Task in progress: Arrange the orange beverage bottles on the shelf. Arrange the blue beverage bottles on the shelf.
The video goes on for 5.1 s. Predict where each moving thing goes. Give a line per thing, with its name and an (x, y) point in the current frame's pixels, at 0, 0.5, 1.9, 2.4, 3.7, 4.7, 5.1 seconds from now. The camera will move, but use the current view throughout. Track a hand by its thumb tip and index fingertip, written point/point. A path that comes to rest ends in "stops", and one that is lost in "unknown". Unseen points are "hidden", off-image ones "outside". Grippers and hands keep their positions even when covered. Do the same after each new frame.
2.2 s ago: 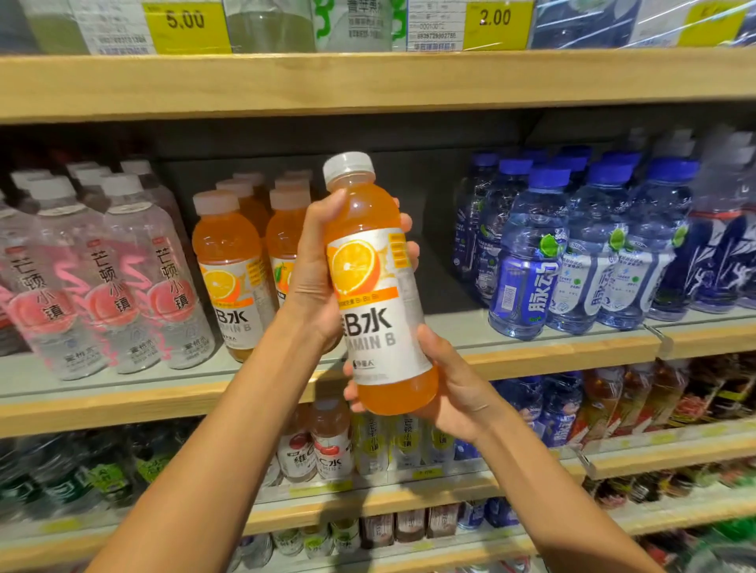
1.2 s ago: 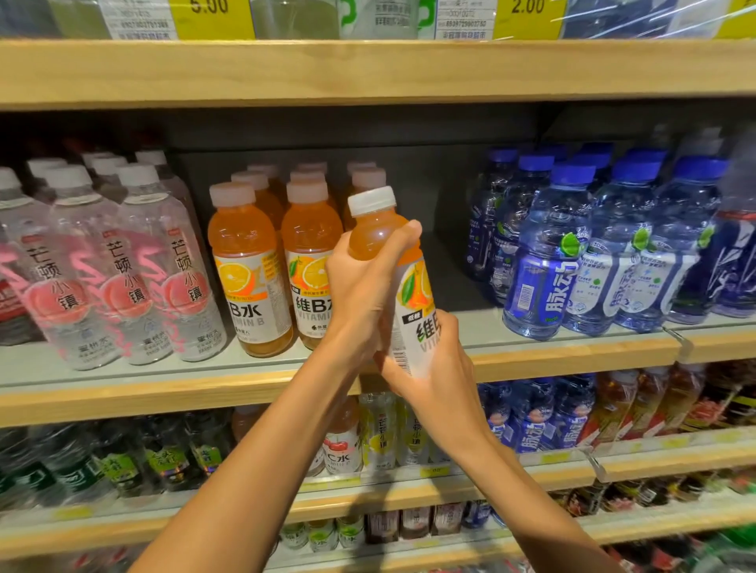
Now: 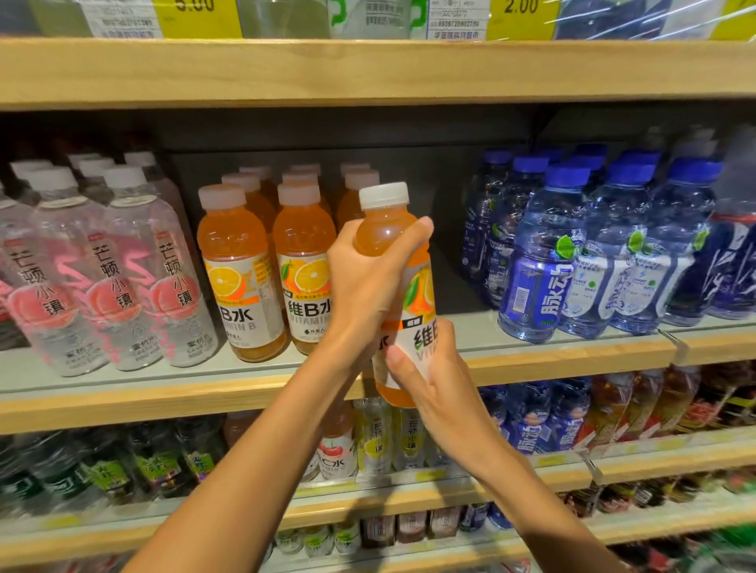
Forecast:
orange vitamin B drink bottle: (399, 298) (393, 315) (367, 264) (367, 267) (376, 263) stops
blue Mizone bottle with blue label: (543, 255) (543, 255) (543, 255) (543, 255) (523, 247) (500, 294) (515, 307)
left hand: (424, 222)/(401, 220) (401, 237)/(430, 233) (351, 390)/(360, 361) (351, 387)/(358, 362) (484, 356)/(463, 349) (535, 230)/(511, 218) (549, 219)/(545, 216)
right hand: (388, 348)/(400, 319) (379, 364)/(369, 334) (344, 310)/(373, 279) (353, 312)/(372, 281) (504, 303)/(548, 273) (475, 365)/(496, 314) (556, 341)/(459, 354)

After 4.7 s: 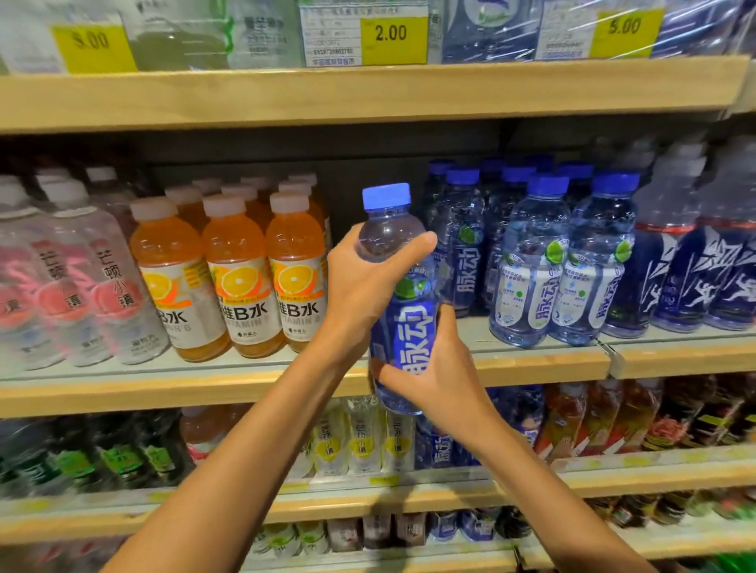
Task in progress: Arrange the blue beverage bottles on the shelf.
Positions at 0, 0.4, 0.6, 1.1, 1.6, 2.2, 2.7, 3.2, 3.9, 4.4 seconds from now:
blue Mizone bottle with blue label: (402, 301) (393, 317) (393, 339) (426, 308) (428, 312) (441, 326) (420, 263) (366, 247) (357, 231) (357, 231)
left hand: (429, 241)/(410, 229) (397, 231)/(429, 227) (388, 249)/(440, 245) (430, 246)/(421, 247) (426, 243)/(423, 244) (424, 244)/(439, 263) (378, 324)/(379, 325) (377, 374)/(371, 353) (381, 373)/(374, 357) (414, 374)/(401, 359)
right hand: (368, 369)/(407, 321) (428, 347)/(357, 358) (406, 382)/(351, 378) (392, 362)/(429, 339) (435, 367)/(409, 344) (421, 364)/(374, 358) (402, 311)/(418, 282) (365, 292)/(375, 283) (397, 285)/(416, 267) (429, 290)/(466, 288)

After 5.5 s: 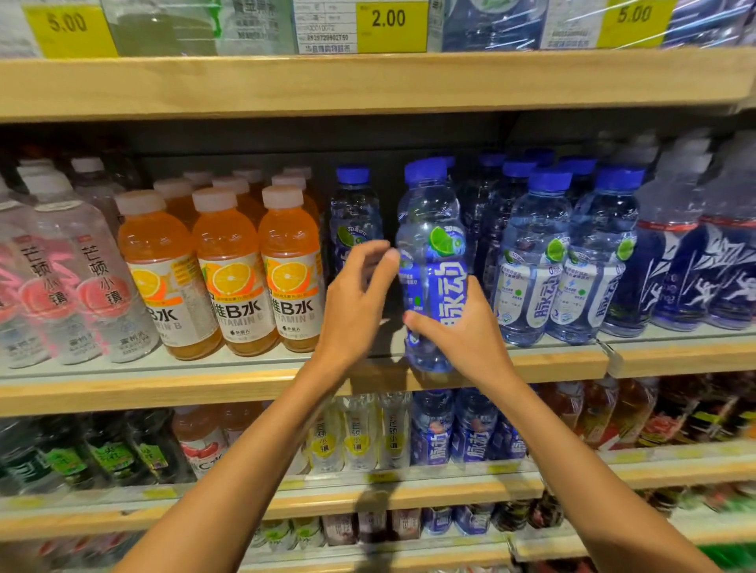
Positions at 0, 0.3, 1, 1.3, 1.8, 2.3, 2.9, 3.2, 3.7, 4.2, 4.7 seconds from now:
blue Mizone bottle with blue label: (432, 267) (405, 302) (384, 316) (392, 303) (383, 292) (424, 298) (402, 276) (364, 265) (318, 251) (323, 242) (347, 228)
blue Mizone bottle with blue label: (445, 165) (445, 165) (445, 165) (445, 165) (445, 165) (445, 165) (445, 165) (445, 165) (445, 165) (445, 165) (436, 218)
left hand: (395, 254)/(397, 248) (436, 248)/(409, 231) (392, 241)/(439, 224) (412, 250)/(416, 245) (410, 234)/(387, 229) (400, 232)/(441, 221) (351, 284)/(360, 285) (354, 367)/(356, 351) (352, 380)/(358, 358) (353, 372)/(357, 358) (411, 361)/(401, 345)
right hand: (402, 315)/(436, 292) (374, 360)/(415, 325) (389, 347)/(317, 361) (393, 359)/(367, 344) (365, 361)/(397, 322) (412, 355)/(362, 336) (381, 331)/(398, 294) (355, 313)/(393, 280) (337, 293)/(372, 274) (336, 280)/(367, 261) (410, 265)/(458, 249)

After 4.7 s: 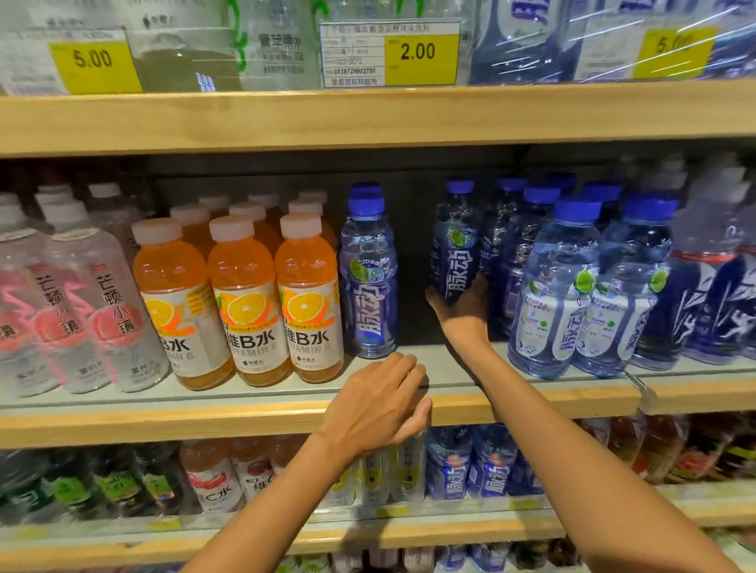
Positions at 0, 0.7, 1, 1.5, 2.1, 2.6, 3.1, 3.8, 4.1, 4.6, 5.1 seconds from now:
blue Mizone bottle with blue label: (456, 245) (443, 244) (444, 246) (455, 301) (430, 344) (413, 359) (407, 333) (429, 357) (448, 329) (433, 333) (426, 374)
left hand: (431, 395)/(419, 377) (429, 396)/(413, 386) (429, 398)/(412, 387) (410, 293)/(412, 295) (433, 251)/(433, 261) (407, 247)/(452, 254) (425, 256)/(407, 255) (421, 244)/(462, 252) (436, 246)/(437, 237) (444, 248)/(434, 253) (424, 252)/(471, 262)
right hand: (426, 290)/(475, 273) (416, 290)/(459, 270) (419, 295)/(455, 271) (433, 364)/(461, 331) (435, 407)/(429, 363) (421, 430)/(375, 396) (389, 406)/(410, 368) (433, 415)/(377, 398) (428, 406)/(425, 364) (437, 400)/(435, 361) (432, 412)/(371, 404)

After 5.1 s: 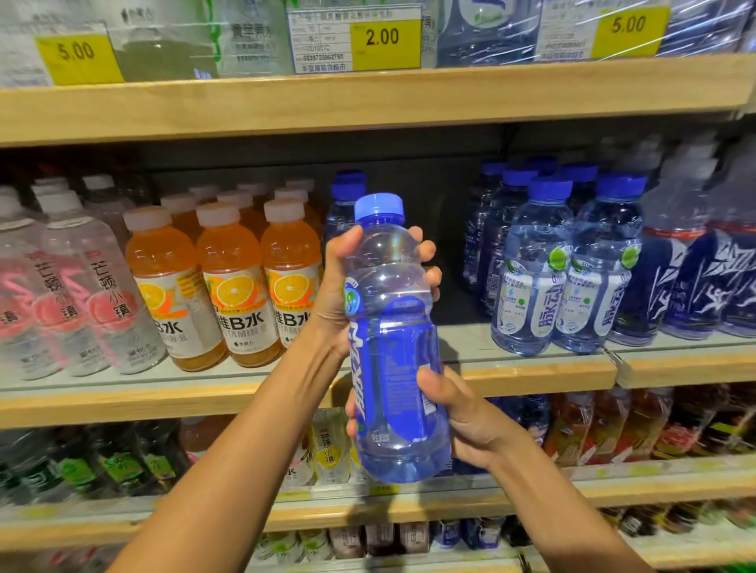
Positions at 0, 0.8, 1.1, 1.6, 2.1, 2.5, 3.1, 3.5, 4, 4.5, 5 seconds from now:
blue Mizone bottle with blue label: (393, 340) (380, 292) (365, 282) (356, 269) stops
blue Mizone bottle with white label: (534, 268) (534, 268) (534, 268) (534, 268) (534, 268) (534, 263) (516, 264) (509, 288) (496, 314) (514, 327) (493, 317)
left hand: (392, 227)/(440, 238) (338, 368)/(336, 355) (339, 389)/(343, 365) (340, 388)/(343, 366) (424, 375)/(421, 357) (456, 381)/(443, 364) (456, 379)/(442, 364) (480, 258)/(468, 245) (515, 240)/(507, 241) (533, 227)/(543, 220) (507, 229)/(500, 249)
right hand: (401, 376)/(350, 375) (351, 334)/(388, 312) (339, 323)/(384, 308) (332, 306)/(377, 300) (489, 313)/(510, 298) (501, 313)/(563, 294) (475, 303)/(525, 288) (473, 339)/(508, 312) (477, 368)/(492, 328) (535, 391)/(453, 362) (464, 379)/(491, 343)

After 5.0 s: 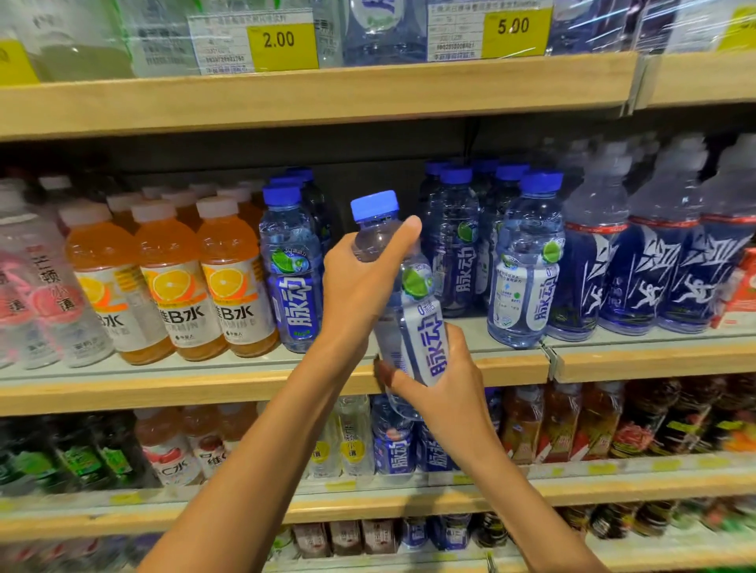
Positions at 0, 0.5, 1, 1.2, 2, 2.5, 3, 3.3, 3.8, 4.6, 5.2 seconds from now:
blue Mizone bottle with white label: (402, 307) (393, 303) (407, 303) (409, 295) (395, 311) (404, 277) (387, 268) (382, 265) (356, 245) stops
blue Mizone bottle with blue label: (455, 242) (455, 242) (455, 242) (455, 242) (455, 242) (455, 242) (455, 242) (455, 242) (455, 242) (455, 242) (439, 243)
left hand: (413, 222)/(409, 242) (381, 210)/(403, 228) (377, 213)/(401, 233) (404, 212)/(412, 228) (398, 223)/(431, 228) (352, 327)/(356, 331) (358, 375)/(359, 354) (359, 378)/(359, 353) (360, 376)/(358, 355) (403, 370)/(391, 358) (403, 372)/(392, 357)
right hand: (371, 367)/(410, 334) (430, 331)/(369, 335) (398, 361)/(393, 332) (380, 356)/(406, 322) (383, 372)/(371, 338) (380, 323)/(385, 300) (367, 314)/(379, 286) (362, 306)/(397, 287) (348, 280)/(369, 269) (423, 293)/(466, 280) (412, 281)/(450, 264)

